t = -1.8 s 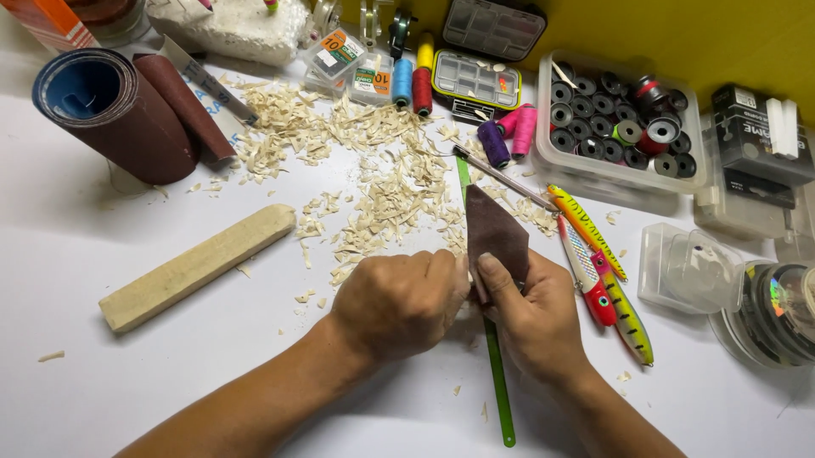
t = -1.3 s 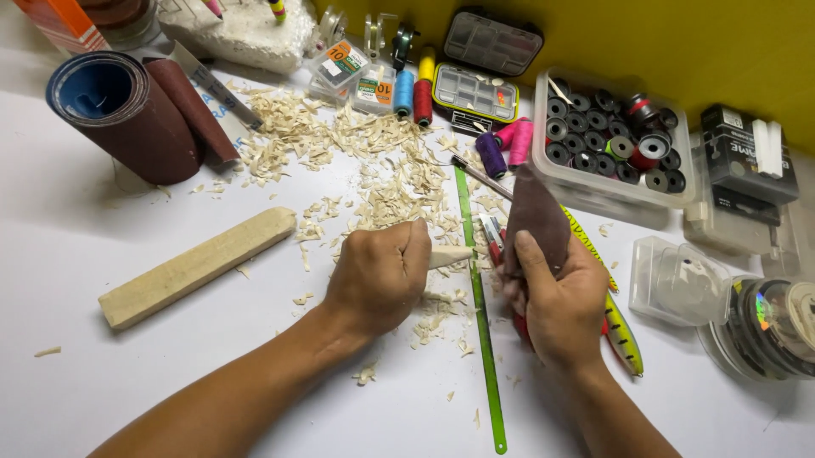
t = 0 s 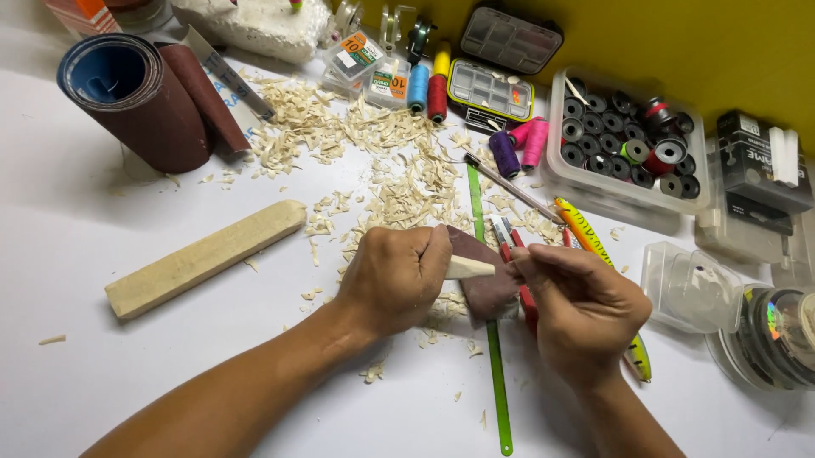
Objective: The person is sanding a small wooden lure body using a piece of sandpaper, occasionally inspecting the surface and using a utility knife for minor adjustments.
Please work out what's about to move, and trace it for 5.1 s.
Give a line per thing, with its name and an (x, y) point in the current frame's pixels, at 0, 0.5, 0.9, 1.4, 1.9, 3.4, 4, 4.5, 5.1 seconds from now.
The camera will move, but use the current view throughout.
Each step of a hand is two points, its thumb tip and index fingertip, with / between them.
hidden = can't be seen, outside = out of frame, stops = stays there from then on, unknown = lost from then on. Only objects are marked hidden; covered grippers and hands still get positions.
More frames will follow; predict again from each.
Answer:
small pale wooden lure body: (455, 267) (451, 256) (444, 227) (435, 224) (448, 263) (475, 229) (471, 236) (463, 244) (444, 229)
left hand: (441, 236)/(413, 277) (442, 211)/(416, 275) (439, 200)/(426, 251) (428, 196)/(442, 220) (455, 232)/(457, 227) (460, 242)/(448, 209) (461, 247)/(449, 217) (465, 257)/(463, 229) (465, 242)/(448, 216)
right hand: (519, 261)/(534, 251) (504, 247)/(501, 242) (473, 266)/(491, 241) (500, 249)/(518, 221) (455, 297)/(471, 258) (532, 240)/(534, 223) (510, 252)/(529, 228) (502, 257)/(517, 241) (494, 260)/(505, 240)

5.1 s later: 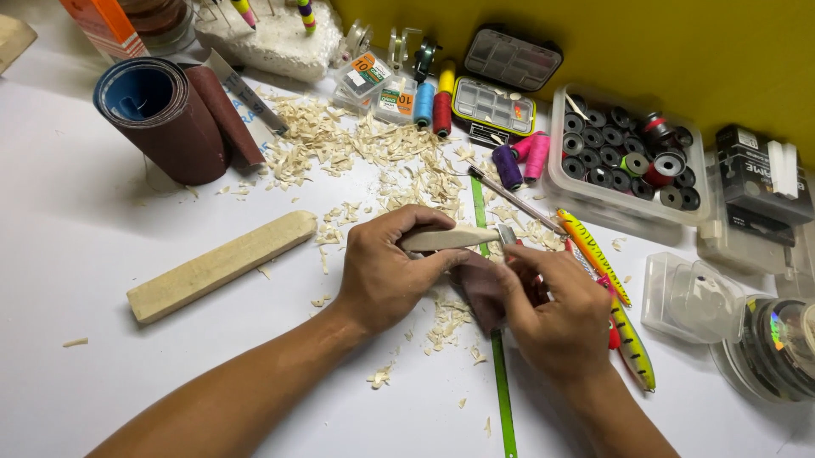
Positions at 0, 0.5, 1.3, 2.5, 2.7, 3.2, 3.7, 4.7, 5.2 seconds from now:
small pale wooden lure body: (448, 239) (442, 234) (463, 273) (484, 286) (483, 284) (485, 288) (475, 277) (488, 290) (462, 282)
small folded maroon sandpaper piece: (483, 290) (493, 276) (519, 265) (517, 266) (519, 260) (521, 261) (525, 266) (520, 262) (510, 280)
left hand: (468, 252)/(452, 227) (463, 249)/(436, 222) (479, 292)/(493, 266) (485, 289)/(464, 300) (480, 275)/(456, 299) (484, 282)/(460, 299) (476, 252)/(431, 293) (494, 303)/(455, 313) (468, 257)/(410, 277)
right hand: (497, 270)/(508, 250) (482, 282)/(494, 239) (509, 266)/(523, 249) (506, 270)/(500, 283) (508, 263)/(502, 299) (508, 267)/(504, 290) (507, 276)/(501, 283) (505, 272)/(507, 296) (494, 293)/(496, 296)

